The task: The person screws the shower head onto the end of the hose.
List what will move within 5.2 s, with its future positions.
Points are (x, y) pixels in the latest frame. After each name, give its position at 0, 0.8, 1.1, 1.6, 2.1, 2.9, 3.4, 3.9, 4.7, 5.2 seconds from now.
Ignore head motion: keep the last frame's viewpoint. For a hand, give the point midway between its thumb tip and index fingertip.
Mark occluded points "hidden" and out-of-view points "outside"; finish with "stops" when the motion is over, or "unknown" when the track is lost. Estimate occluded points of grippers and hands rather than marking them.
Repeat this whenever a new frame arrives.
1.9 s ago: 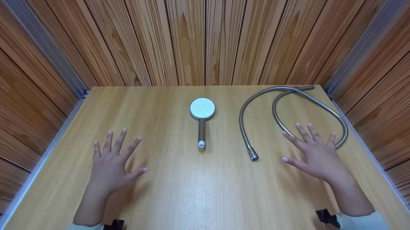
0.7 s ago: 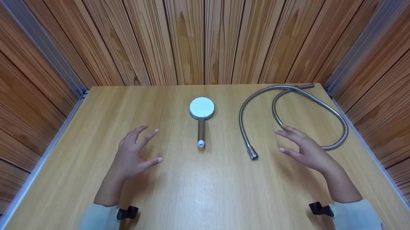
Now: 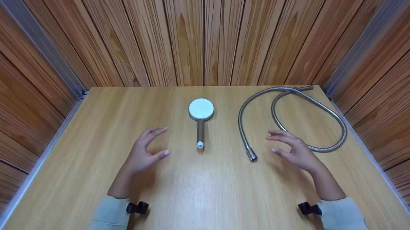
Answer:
chrome shower head with white face: (201, 118) (201, 118) (201, 118) (201, 118) (201, 118) (193, 111) (188, 110) (183, 106) (177, 100) (171, 95)
left hand: (172, 141) (180, 137) (187, 134) (200, 131) (203, 131) (199, 126) (194, 125) (191, 122) (187, 117) (185, 109)
right hand: (272, 145) (261, 144) (257, 143) (250, 142) (248, 143) (246, 144) (241, 145) (237, 144) (228, 137) (222, 138)

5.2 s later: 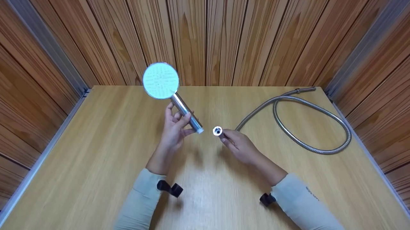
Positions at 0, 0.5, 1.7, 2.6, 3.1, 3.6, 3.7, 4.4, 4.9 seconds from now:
right hand: (222, 138) (217, 142) (213, 139) stops

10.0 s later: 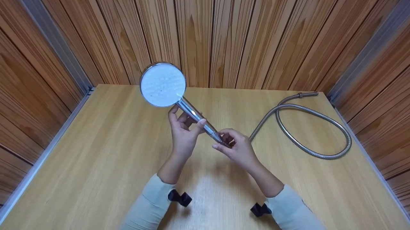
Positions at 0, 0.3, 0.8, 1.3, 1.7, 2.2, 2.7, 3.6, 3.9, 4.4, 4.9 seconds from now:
chrome shower head with white face: (176, 98) (176, 98) (177, 98) (178, 98) (179, 97) (179, 97) (179, 97) (182, 96) (182, 98) (175, 97) (164, 95)
left hand: (195, 112) (195, 112) (196, 112) (197, 111) (197, 111) (197, 112) (197, 112) (198, 112) (196, 112) (191, 112) (181, 110)
right hand: (218, 140) (219, 140) (219, 140) (219, 139) (219, 139) (219, 141) (218, 140) (217, 140) (217, 143) (222, 147) (231, 148)

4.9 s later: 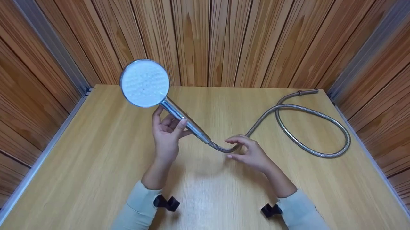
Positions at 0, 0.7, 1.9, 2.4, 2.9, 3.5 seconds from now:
chrome shower head with white face: (160, 98) (148, 97) (162, 105) (164, 113) (165, 114) (162, 113)
left hand: (179, 113) (167, 110) (171, 115) (174, 121) (174, 122) (177, 128)

